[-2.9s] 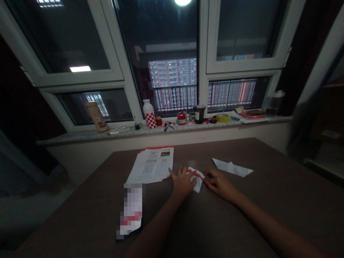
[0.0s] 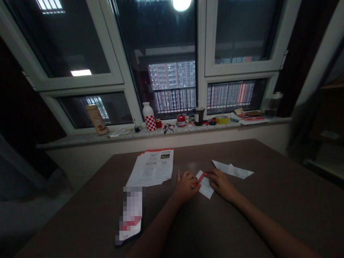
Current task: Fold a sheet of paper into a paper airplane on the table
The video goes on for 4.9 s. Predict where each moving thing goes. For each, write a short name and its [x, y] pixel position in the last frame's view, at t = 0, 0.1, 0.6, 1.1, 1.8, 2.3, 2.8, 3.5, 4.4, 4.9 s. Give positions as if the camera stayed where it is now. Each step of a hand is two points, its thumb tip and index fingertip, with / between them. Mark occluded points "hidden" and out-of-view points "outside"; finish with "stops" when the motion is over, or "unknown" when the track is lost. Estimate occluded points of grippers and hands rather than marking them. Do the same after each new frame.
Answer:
folded white paper with red stripe: [203, 184] [203, 184] [203, 182] [202, 182] [197, 182] [198, 182] [197, 182] [196, 178] stops
left hand: [200, 186]/[201, 185] [201, 185]/[201, 184] [199, 189]/[200, 186] [204, 191]/[203, 184] [203, 190]/[198, 184] [203, 191]/[198, 184] [203, 191]/[198, 184] [196, 185]/[196, 178] stops
right hand: [211, 181]/[204, 175] [211, 181]/[206, 179] [210, 183]/[204, 175] [210, 185]/[204, 178] [207, 188]/[206, 190] [208, 179]/[207, 181] [210, 178]/[208, 180] [208, 184]/[203, 182] [206, 187]/[204, 187] [208, 179]/[206, 177]

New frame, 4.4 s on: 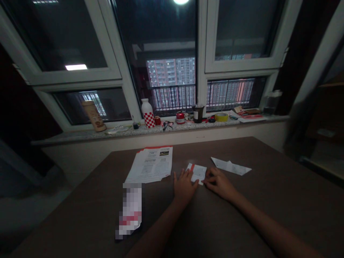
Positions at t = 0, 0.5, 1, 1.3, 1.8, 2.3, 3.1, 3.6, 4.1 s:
folded white paper with red stripe: [197, 173] [196, 174] [196, 173] [196, 173] [197, 177] [200, 181] stops
left hand: [198, 181]/[193, 172] [198, 181]/[194, 172] [197, 181]/[194, 173] [197, 181]/[193, 172] [197, 181]/[195, 174] [198, 183]/[201, 177] stops
right hand: [205, 183]/[203, 184] [207, 175]/[205, 174] [208, 172]/[207, 170] [209, 172]/[207, 169] [207, 180]/[207, 180] [205, 176]/[202, 177] [209, 187]/[203, 178] [211, 192]/[204, 178] [210, 189]/[204, 182]

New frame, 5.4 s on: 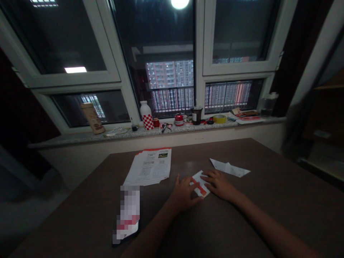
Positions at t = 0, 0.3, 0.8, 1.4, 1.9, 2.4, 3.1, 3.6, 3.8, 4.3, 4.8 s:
left hand: [203, 200]/[201, 185] [203, 196]/[199, 183] [202, 191]/[197, 182] [192, 183]/[194, 184] [191, 181]/[192, 183] [190, 179]/[189, 182] [189, 178]/[189, 178] [189, 178]/[190, 179] [190, 178]/[190, 181] [191, 179]/[193, 178] [191, 178]/[192, 179]
right hand: [207, 185]/[200, 178] [206, 185]/[198, 180] [206, 188]/[201, 185] [204, 181]/[204, 183] [206, 180]/[206, 182] [205, 178]/[206, 181] [205, 176]/[202, 175] [204, 180]/[199, 177] stops

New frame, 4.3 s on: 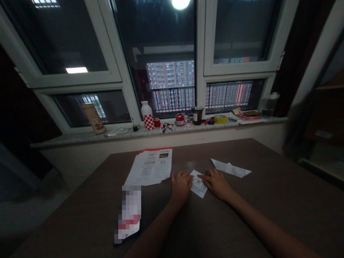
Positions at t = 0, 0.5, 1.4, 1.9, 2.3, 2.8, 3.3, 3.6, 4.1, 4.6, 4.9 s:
left hand: [192, 179]/[194, 178] [192, 178]/[194, 179] [194, 183]/[195, 182] [194, 185]/[195, 184] [195, 186]/[195, 183] [195, 186]/[196, 178] [198, 186]/[196, 178] [199, 186]/[196, 178] [201, 185]/[196, 177] [197, 190]/[195, 178] [196, 192]/[194, 177]

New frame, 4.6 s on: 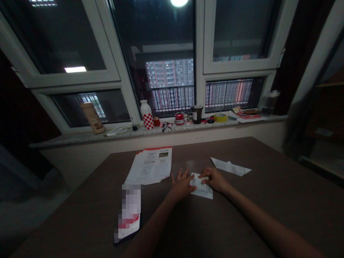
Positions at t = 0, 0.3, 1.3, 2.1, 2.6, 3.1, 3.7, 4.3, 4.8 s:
right hand: [203, 182]/[199, 178] [207, 181]/[200, 177] [212, 179]/[204, 175] [214, 178]/[205, 175] [210, 180]/[203, 179] [201, 184]/[201, 180] [203, 184]/[200, 179] [209, 183]/[201, 178] [212, 183]/[204, 177]

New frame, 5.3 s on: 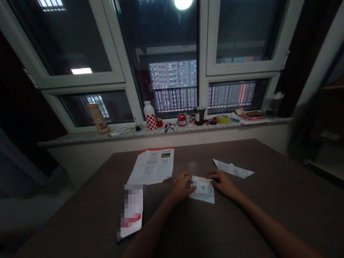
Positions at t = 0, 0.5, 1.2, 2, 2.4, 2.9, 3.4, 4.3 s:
folded white paper with red stripe: [202, 189] [201, 191] [205, 166] [201, 180] [200, 178] stops
left hand: [194, 189]/[193, 183] [196, 188]/[194, 179] [193, 178]/[187, 165] [193, 185]/[194, 179] [192, 184]/[193, 181] [191, 180]/[191, 181] [191, 179]/[190, 181] [192, 178]/[194, 177]
right hand: [212, 182]/[207, 179] [208, 181]/[204, 177] [212, 173]/[213, 175] [211, 187]/[201, 179] [210, 181]/[206, 181] [208, 179]/[209, 182] [207, 177]/[208, 179] [206, 179]/[201, 175]

